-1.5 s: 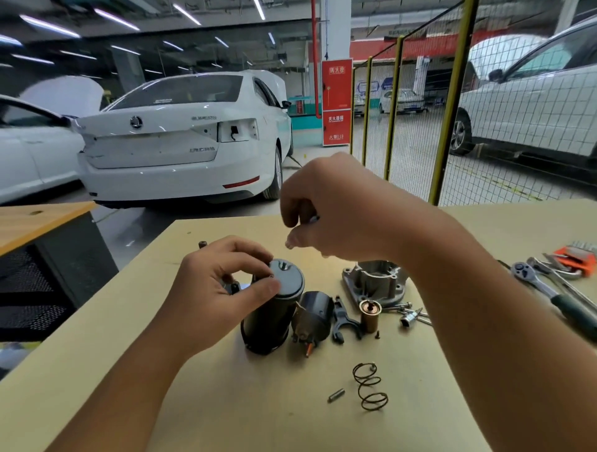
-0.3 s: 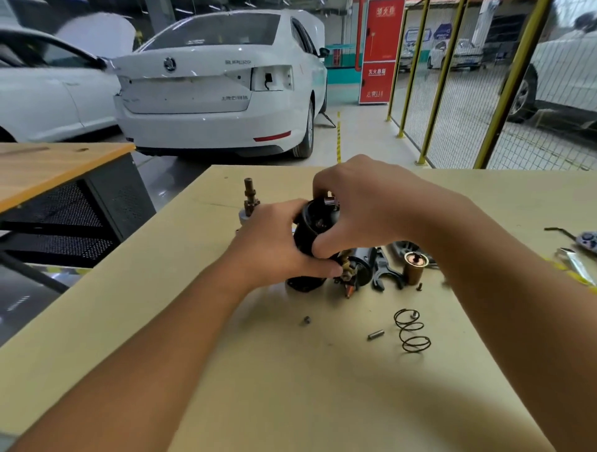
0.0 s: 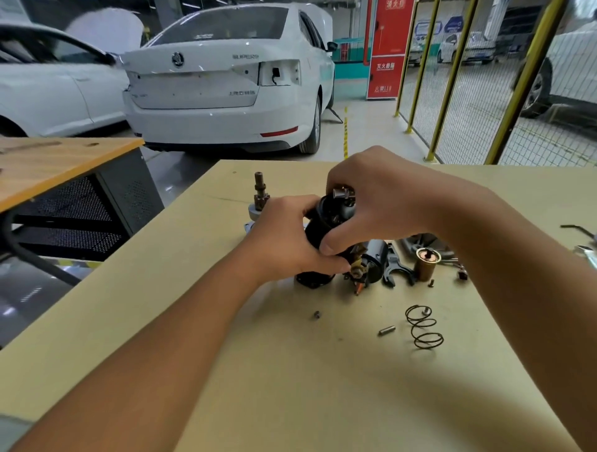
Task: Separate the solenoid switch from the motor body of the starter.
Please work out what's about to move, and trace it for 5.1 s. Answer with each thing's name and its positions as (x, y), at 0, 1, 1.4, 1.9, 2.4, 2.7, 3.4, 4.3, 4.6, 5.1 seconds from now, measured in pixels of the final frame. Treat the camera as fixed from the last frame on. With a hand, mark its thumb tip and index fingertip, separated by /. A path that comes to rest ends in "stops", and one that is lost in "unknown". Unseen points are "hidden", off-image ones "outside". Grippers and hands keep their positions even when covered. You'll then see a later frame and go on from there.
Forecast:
black cylindrical starter motor body: (318, 252) (318, 254) (326, 260) (329, 261) (324, 261) (319, 255) (316, 246) (313, 230) (339, 215) (339, 215)
round black motor end cap: (333, 210) (343, 218) (347, 224) (351, 226) (353, 212) (380, 188) hidden (351, 231) stops
black solenoid switch with copper terminals: (369, 262) (369, 262) (369, 262) (369, 262) (369, 262) (369, 262) (369, 262) (355, 266) (356, 263) (338, 273)
slim chrome socket with extension bar: (342, 194) (361, 193) (367, 205) (369, 197) (365, 188) (372, 192) (385, 200) (381, 249) (384, 248) (361, 260)
left hand: (348, 269)/(340, 225) (349, 272)/(342, 233) (367, 278)/(349, 236) (365, 281)/(355, 236) (362, 275)/(351, 236) (344, 274)/(341, 233) (334, 265)/(339, 208) (329, 229)/(315, 171) (313, 230)/(337, 223) (331, 242)/(335, 241)
right hand: (319, 249)/(341, 212) (331, 245)/(341, 212) (331, 251)/(342, 215) (340, 253)/(353, 217) (332, 243)/(358, 208) (370, 209)/(365, 177) (381, 220)/(345, 209) (351, 287)/(346, 263) (351, 280)/(341, 260) (323, 298)/(358, 278)

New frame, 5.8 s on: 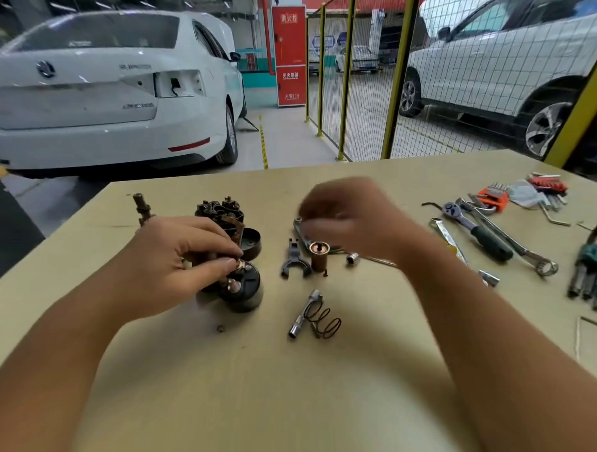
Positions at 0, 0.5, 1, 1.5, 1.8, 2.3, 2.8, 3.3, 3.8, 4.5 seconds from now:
black solenoid switch with copper terminals: (242, 287) (245, 291) (243, 293) (239, 291) (240, 290) (234, 292) (229, 293) (237, 284) (241, 281) (245, 282)
silver combination wrench: (451, 244) (460, 256) (451, 219) (324, 269) (296, 261) (287, 261) (288, 257) (289, 253) (301, 242) (332, 250)
left hand: (230, 263)/(240, 254) (252, 252)/(258, 245) (238, 261)/(254, 253) (242, 259)/(245, 250) (238, 261)/(240, 253) (235, 266)/(237, 246) (258, 257)/(255, 246) (253, 293)/(252, 247) (248, 289)/(239, 238) (252, 269)/(248, 243)
right hand: (305, 229)/(298, 218) (452, 236)/(466, 235) (440, 202)/(440, 209) (285, 232)/(289, 249) (264, 248)/(270, 264) (258, 247)/(264, 264) (250, 253)/(252, 264) (277, 260)/(245, 248) (271, 250)/(243, 234) (310, 254)/(301, 237)

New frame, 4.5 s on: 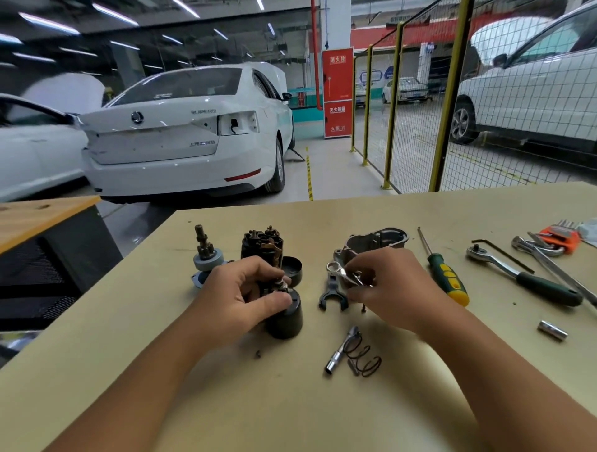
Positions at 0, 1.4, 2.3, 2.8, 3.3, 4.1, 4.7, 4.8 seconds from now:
black solenoid switch with copper terminals: (283, 314) (280, 307) (272, 302) (271, 316) (269, 319) (269, 316) (268, 320) (269, 321)
silver combination wrench: (368, 286) (383, 326) stops
small metal terminal nut: (281, 285) hidden (264, 282) (265, 289) (256, 295) stops
left hand: (290, 300)/(287, 275) (276, 267)/(268, 282) (300, 316)/(282, 277) (287, 326)/(259, 264) (285, 326)/(260, 259) (298, 339)/(272, 260) (298, 338)/(267, 250) (298, 338)/(267, 250)
right hand: (347, 288)/(338, 271) (268, 330)/(280, 288) (261, 276)/(273, 281) (271, 269)/(271, 274) (269, 278)/(263, 281) (264, 282)/(272, 283) (280, 280)/(267, 285) (277, 282)/(266, 288)

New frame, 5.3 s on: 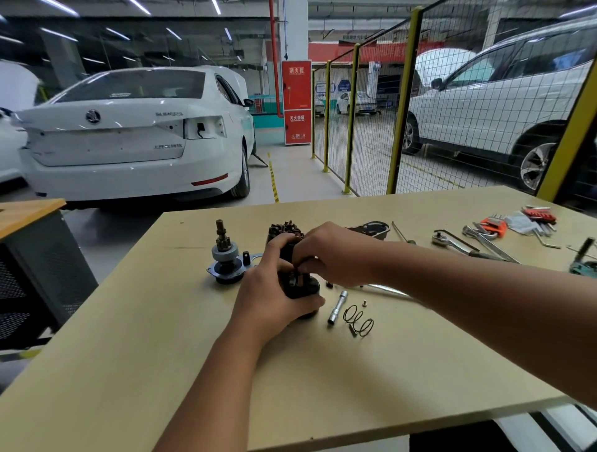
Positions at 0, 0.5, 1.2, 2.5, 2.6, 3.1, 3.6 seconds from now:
black cylindrical starter motor body: (285, 233) (285, 233) (285, 233) (288, 245) (289, 242) (285, 278) (291, 276)
black solenoid switch with copper terminals: (300, 292) (302, 295) (305, 299) (329, 287) (329, 287) (330, 286) (326, 289)
small metal terminal nut: (300, 267) (324, 263) (331, 283) hidden hidden hidden hidden
left hand: (324, 303)/(299, 236) (327, 297)/(299, 246) (321, 286)/(299, 265) (316, 269)/(323, 257) (321, 264)/(321, 255) (330, 268)/(322, 261) (328, 245)/(323, 242)
right hand: (303, 263)/(301, 269) (324, 259)/(321, 265) (332, 284)/(329, 277) (323, 300)/(321, 274) (315, 297)/(320, 267) (318, 301)/(321, 268) (316, 309)/(314, 272)

